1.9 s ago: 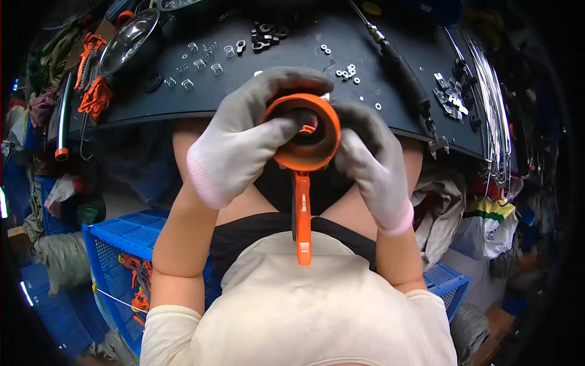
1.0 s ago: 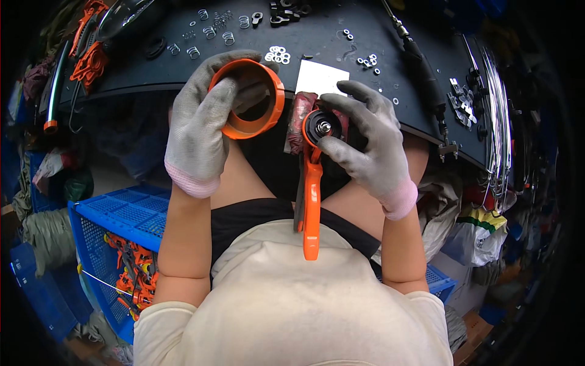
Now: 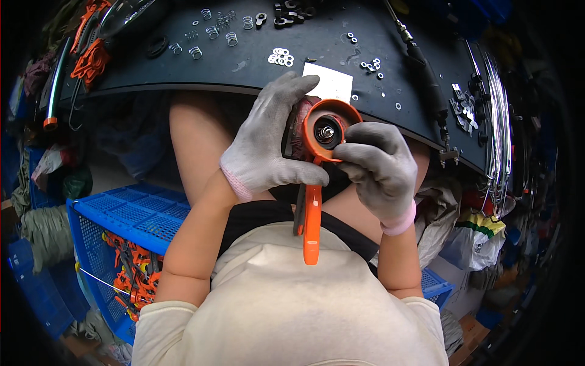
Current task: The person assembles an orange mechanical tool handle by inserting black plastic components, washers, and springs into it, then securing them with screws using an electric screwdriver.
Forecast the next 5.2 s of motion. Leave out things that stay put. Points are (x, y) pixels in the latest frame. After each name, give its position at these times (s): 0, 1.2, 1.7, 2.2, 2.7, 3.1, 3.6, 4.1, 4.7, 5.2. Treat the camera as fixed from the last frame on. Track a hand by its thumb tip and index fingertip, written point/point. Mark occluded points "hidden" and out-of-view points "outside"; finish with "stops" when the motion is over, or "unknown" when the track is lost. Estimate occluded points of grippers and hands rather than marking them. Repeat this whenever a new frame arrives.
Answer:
orange plastic cup ring: (333, 131) (326, 148) (314, 150) (306, 152) (304, 145) (304, 147) (304, 147) (310, 147) (310, 139) (323, 131)
handful of black plastic caps: hidden hidden hidden hidden hidden hidden hidden hidden (427, 33) (437, 49)
left hand: (324, 176)/(310, 84) (327, 177)/(335, 121) (320, 174)/(321, 123) (318, 187)/(312, 125) (322, 190)/(302, 119) (324, 189)/(299, 120) (324, 192)/(299, 119) (331, 188)/(307, 115) (325, 166)/(311, 110) (332, 158)/(322, 103)
right hand: (338, 163)/(342, 148) (474, 313)/(503, 306) outside outside outside unknown

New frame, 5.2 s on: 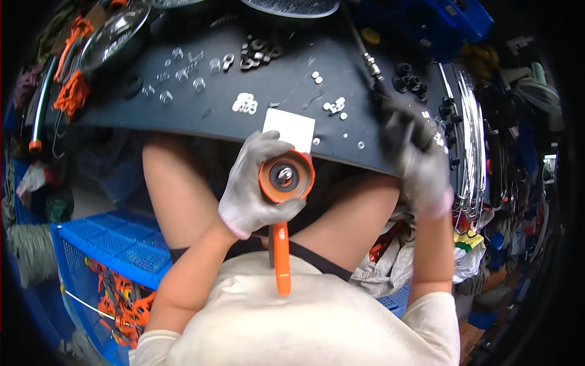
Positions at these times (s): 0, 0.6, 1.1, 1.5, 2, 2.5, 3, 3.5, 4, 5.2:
black flanged cap with holes: (393, 128) (294, 179) (295, 174) (283, 173) (288, 179) (292, 175) (305, 171) (286, 167) (286, 167) (279, 170)
left hand: (296, 201)/(285, 151) (308, 200)/(292, 149) (305, 199)/(293, 146) (307, 203)/(293, 144) (308, 204)/(296, 147) (307, 205)/(296, 147) (309, 203)/(296, 147) (311, 201)/(295, 144) (312, 199)/(296, 144) (310, 204)/(290, 148)
right hand: (392, 144)/(385, 107) (318, 181)/(312, 155) (325, 182)/(313, 162) (320, 179)/(301, 160) (333, 194)/(308, 167) (334, 199)/(305, 181) (342, 197)/(320, 176) (317, 182)/(310, 172) (315, 177)/(313, 175) (323, 195)/(285, 181)

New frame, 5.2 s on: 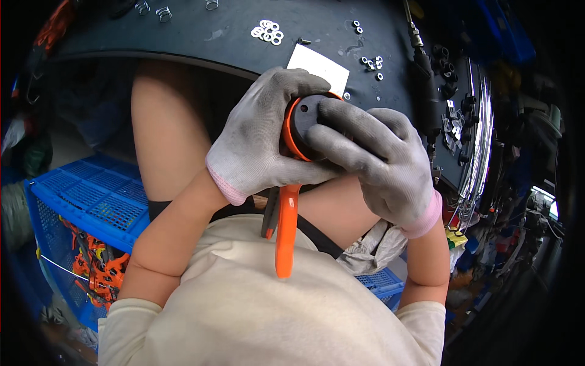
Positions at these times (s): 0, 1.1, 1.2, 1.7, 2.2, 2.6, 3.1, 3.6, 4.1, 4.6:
orange plastic cup ring: (309, 126) (315, 124) (319, 128) (319, 128) (319, 128) (319, 128) (314, 131) (320, 133) stops
black flanged cap with holes: (312, 119) (316, 123) (320, 124) (323, 131) (323, 131) (323, 131) (316, 131) stops
black powered screwdriver: (427, 96) (427, 96) (427, 96) (427, 96) (427, 96) (427, 96) (427, 96) (427, 96) (424, 88) (502, 176)
left hand: (329, 168)/(320, 94) (303, 145)/(285, 73) (261, 125)/(249, 81) (270, 147)/(264, 115) (282, 145)/(281, 125) (248, 138)/(256, 118) (318, 170)/(317, 94) (320, 172)/(325, 93) (321, 169)/(315, 97) (314, 170)/(315, 94)
right hand: (349, 160)/(312, 135) (334, 158)/(314, 125) (345, 166)/(336, 133) (269, 178)/(271, 157) (254, 176)/(261, 159) (292, 201)/(304, 159) (333, 165)/(318, 139) (329, 168)/(311, 130) (417, 91)/(440, 85) (537, 195)/(532, 145)

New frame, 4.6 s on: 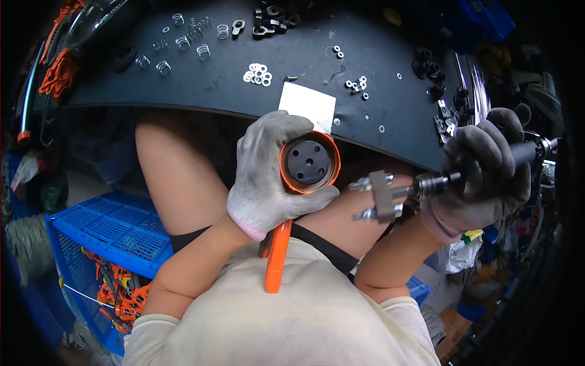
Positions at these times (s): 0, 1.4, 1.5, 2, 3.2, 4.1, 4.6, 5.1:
black powered screwdriver: (489, 167) (467, 138) (473, 126) (482, 141) (454, 134) (464, 158) (463, 166) (457, 100)
left hand: (314, 191)/(303, 126) (328, 181)/(308, 127) (328, 176)/(307, 124) (343, 195)/(318, 92) (323, 177)/(304, 121) (334, 184)/(311, 121) (329, 184)/(310, 121) (376, 200)/(346, 85)
right hand: (528, 177)/(516, 128) (464, 114)/(437, 41) (473, 97)/(426, 40) (422, 131)/(438, 27) (443, 136)/(441, 79) (466, 148)/(418, 57) (459, 177)/(464, 16) (419, 125)/(438, 96)

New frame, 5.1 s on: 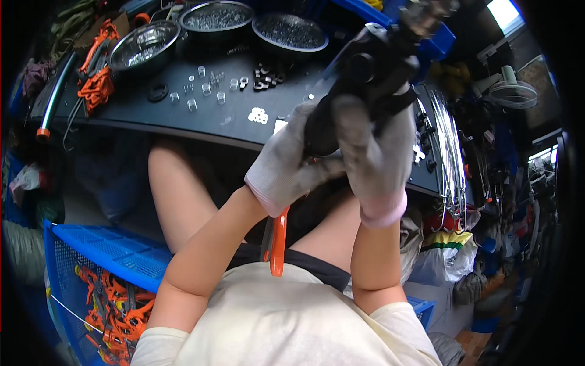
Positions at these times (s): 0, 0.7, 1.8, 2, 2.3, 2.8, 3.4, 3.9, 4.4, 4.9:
orange plastic cup ring: (299, 167) (296, 168) (298, 162) (298, 162) (298, 163) (324, 126) (377, 123) (369, 126) (298, 128) (281, 166)
black ring washer: hidden hidden hidden hidden hidden hidden hidden (363, 124) (301, 126) (286, 166)
black flanged cap with holes: (296, 164) (296, 164) (296, 164) (296, 164) (296, 164) hidden hidden (345, 125) (348, 149) (390, 132)
black powered screwdriver: (361, 87) (327, 112) (368, 103) (373, 97) (415, 91) (345, 108) (351, 123) stops
left hand: (344, 172)/(316, 108) (342, 131)/(315, 99) (312, 182)/(294, 136) (311, 183)/(294, 139) (313, 182)/(292, 140) (316, 139)/(336, 96) (346, 144)/(393, 109) (346, 160)/(372, 99) (284, 120)/(286, 110) (277, 159)/(274, 150)
right hand: (340, 100)/(349, 88) (321, 80)/(332, 63) (347, 83)/(342, 79) (354, 75)/(344, 65) (424, 61)/(403, 39) (347, 118)/(357, 98) (361, 139)/(332, 128) (377, 142)/(341, 121) (369, 141)/(337, 136) (397, 130)/(388, 123)

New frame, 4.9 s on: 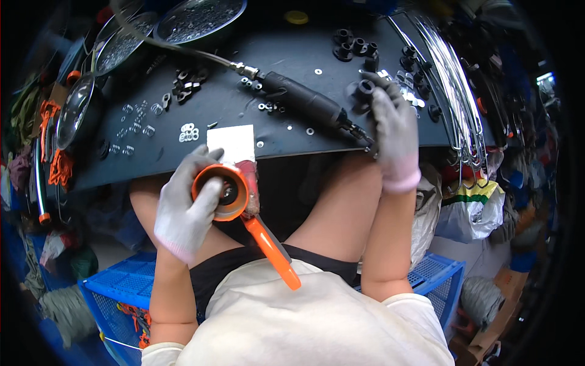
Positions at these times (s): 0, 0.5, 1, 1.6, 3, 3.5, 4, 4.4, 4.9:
orange plastic cup ring: (220, 192) (233, 190) (240, 191) (237, 203) (255, 180) (245, 177) (240, 180) (251, 181) (237, 188)
orange tool handle with trigger: (269, 245) (269, 245) (251, 257) (240, 264) stops
black flanged cap with holes: (362, 93) (355, 107) stops
black flanged cap with holes: hidden hidden hidden (363, 51) (253, 180) (245, 171) (240, 176) (251, 181) (251, 181)
left hand: (217, 182)/(216, 169) (236, 209)/(224, 147) (255, 219)/(240, 163) (255, 231)/(233, 174) (273, 206)/(239, 154) (269, 199)/(236, 152) (266, 198)/(232, 153) (272, 205)/(235, 155) (257, 211)/(225, 161)
right hand: (372, 88)/(359, 80) (298, 223)/(295, 219) (266, 254)/(266, 256) (358, 57)/(363, 47) (277, 200)/(244, 198) (278, 184)/(241, 185) (269, 189)/(246, 190) (271, 266)/(271, 251) (342, 208)/(327, 147)

